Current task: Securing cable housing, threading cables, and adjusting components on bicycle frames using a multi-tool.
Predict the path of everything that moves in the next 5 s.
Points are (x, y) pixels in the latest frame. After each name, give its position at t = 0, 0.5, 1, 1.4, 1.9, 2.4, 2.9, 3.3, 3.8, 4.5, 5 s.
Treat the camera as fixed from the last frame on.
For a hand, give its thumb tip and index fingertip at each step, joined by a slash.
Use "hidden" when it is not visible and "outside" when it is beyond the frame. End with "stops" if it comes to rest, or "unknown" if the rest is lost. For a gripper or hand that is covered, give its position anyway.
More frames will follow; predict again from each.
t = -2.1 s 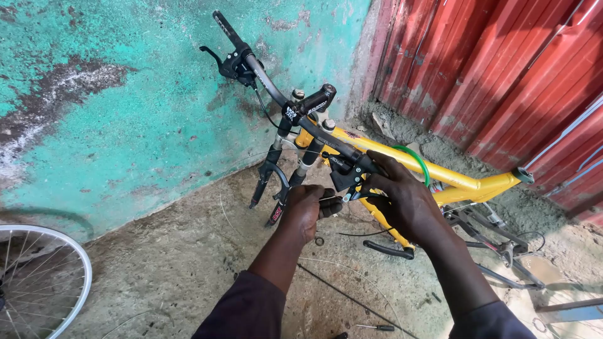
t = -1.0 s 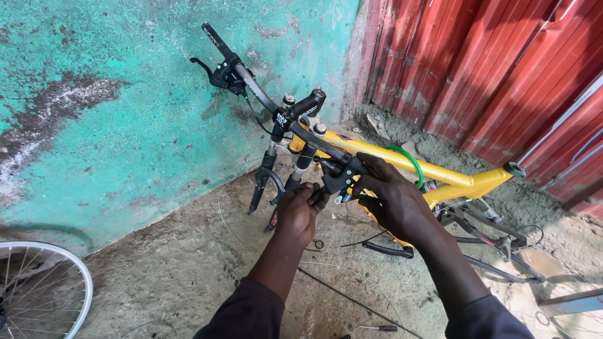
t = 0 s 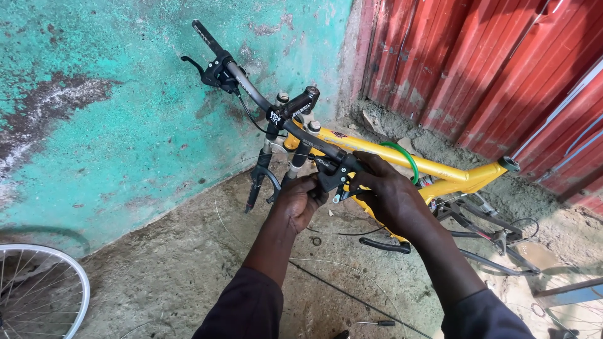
left hand: (317, 179)/(318, 176) (323, 186)/(318, 177) (336, 192)/(318, 178) (334, 213)/(326, 194) (326, 241)/(340, 220) (341, 234)/(340, 233) (331, 225)/(343, 217) (327, 226)/(337, 220) (318, 222)/(322, 220) (330, 205)/(330, 204) (332, 204)/(332, 204)
right hand: (354, 195)/(352, 191) (354, 195)/(352, 188) (354, 195)/(353, 188) (358, 196)/(353, 187) (358, 201)/(357, 186) (357, 202)/(359, 189) (350, 202)/(354, 190) (352, 205)/(357, 190) (348, 207)/(353, 191) (349, 200)/(352, 194) (351, 199)/(339, 197)

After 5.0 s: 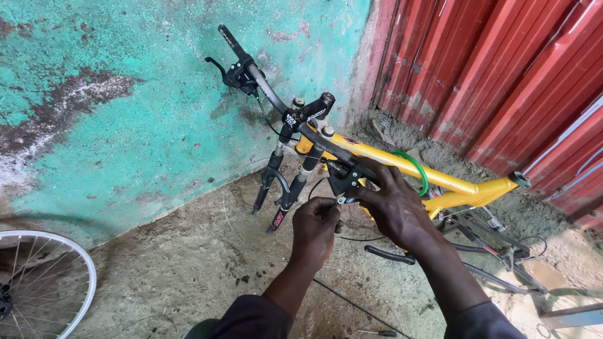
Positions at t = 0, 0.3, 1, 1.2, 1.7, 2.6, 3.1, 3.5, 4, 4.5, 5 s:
black brake cable with steel inner wire: (309, 196) (310, 195) (308, 200) (307, 200) (300, 202) (299, 203) (300, 202) (301, 199) (301, 200) (314, 202) (301, 207)
left hand: (340, 206)/(340, 206) (338, 204)/(339, 206) (337, 203)/(341, 203) (340, 208)/(341, 202) (344, 205)/(343, 203) (345, 208)/(343, 204) (346, 206)/(347, 204) (339, 203)/(340, 202) (339, 200)/(341, 199) (338, 200)/(343, 199) (324, 186)/(327, 181)

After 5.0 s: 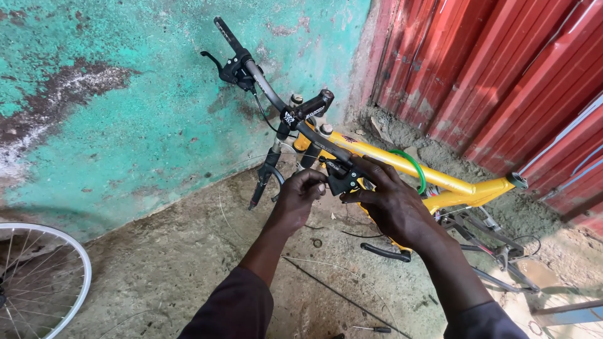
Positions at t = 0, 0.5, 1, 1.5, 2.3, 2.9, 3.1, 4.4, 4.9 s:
black brake cable with steel inner wire: (300, 205) (291, 241) (301, 245) (302, 249) (303, 247) (301, 243) (300, 239) (303, 233) (308, 236)
left hand: (323, 185)/(326, 180) (325, 185)/(329, 183) (324, 185)/(326, 184) (336, 202)/(327, 192) (339, 199)/(327, 193) (322, 182)/(327, 183) (326, 185)/(329, 184) (320, 190)/(325, 189) (333, 183)/(333, 185)
right hand: (364, 200)/(343, 200) (366, 197)/(355, 196) (366, 200)/(350, 195) (357, 203)/(356, 193) (368, 197)/(352, 201) (367, 200)/(350, 202) (366, 201)/(349, 202) (363, 216)/(365, 186) (367, 210)/(367, 187)

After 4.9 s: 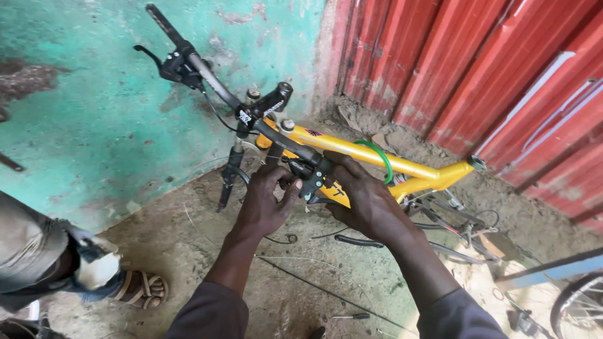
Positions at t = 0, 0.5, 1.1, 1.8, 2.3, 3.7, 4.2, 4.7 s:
black brake cable with steel inner wire: (273, 240) (287, 236) (287, 238) (285, 238) (278, 241) (265, 247) (267, 244) (271, 246)
left hand: (295, 182)/(296, 183) (313, 199)/(302, 177) (309, 211)/(305, 178) (311, 197)/(306, 177) (309, 201)/(301, 177) (294, 185)/(298, 190) (291, 194)/(299, 193) (299, 198)/(303, 193)
right hand: (332, 208)/(330, 184) (342, 198)/(343, 182) (342, 199)/(341, 180) (336, 207)/(339, 186) (336, 201)/(336, 190) (337, 205)/(337, 195) stops

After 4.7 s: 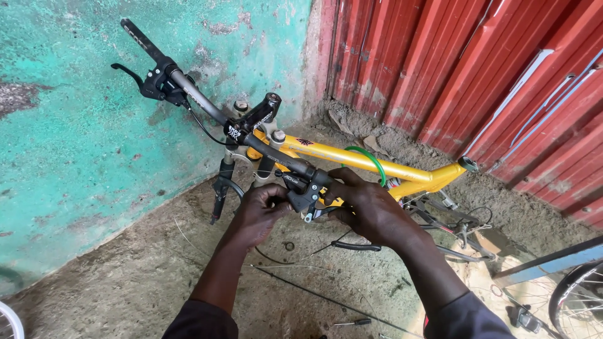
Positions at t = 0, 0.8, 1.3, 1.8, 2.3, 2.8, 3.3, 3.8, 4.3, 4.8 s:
black brake cable with steel inner wire: (266, 256) (265, 256) (277, 254) (281, 215) (277, 205) (281, 208) (283, 210) (280, 209) (256, 209) (268, 204)
left hand: (293, 205)/(296, 201) (284, 204)/(284, 189) (286, 200)/(290, 196) (279, 185)/(276, 192) (280, 182)/(277, 186) (280, 188)/(288, 191) (296, 217)/(291, 192) (301, 212)/(290, 189) (312, 228)/(312, 222) (307, 221)/(306, 218)
right hand: (332, 216)/(328, 199) (330, 218)/(324, 202) (329, 215)/(323, 197) (331, 216)/(327, 199) (329, 216)/(329, 200) (332, 217)/(332, 201) (335, 215)/(332, 200) (335, 212)/(331, 199) (333, 210)/(316, 185) (327, 216)/(326, 210)

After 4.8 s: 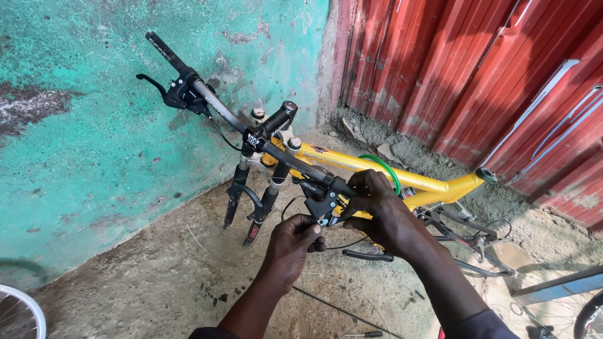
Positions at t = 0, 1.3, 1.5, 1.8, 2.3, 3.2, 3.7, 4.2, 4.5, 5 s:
black brake cable with steel inner wire: (284, 211) (274, 218) (276, 218) (271, 220) (271, 223) (271, 224) (268, 228) stops
right hand: (344, 225)/(342, 219) (353, 224)/(315, 220) (353, 222)/(314, 219) (354, 225)/(320, 218) (356, 227)/(315, 223) (358, 227)/(321, 225) (353, 226)/(322, 224) (348, 223)/(317, 226) (357, 226)/(320, 226) (350, 223)/(317, 225)

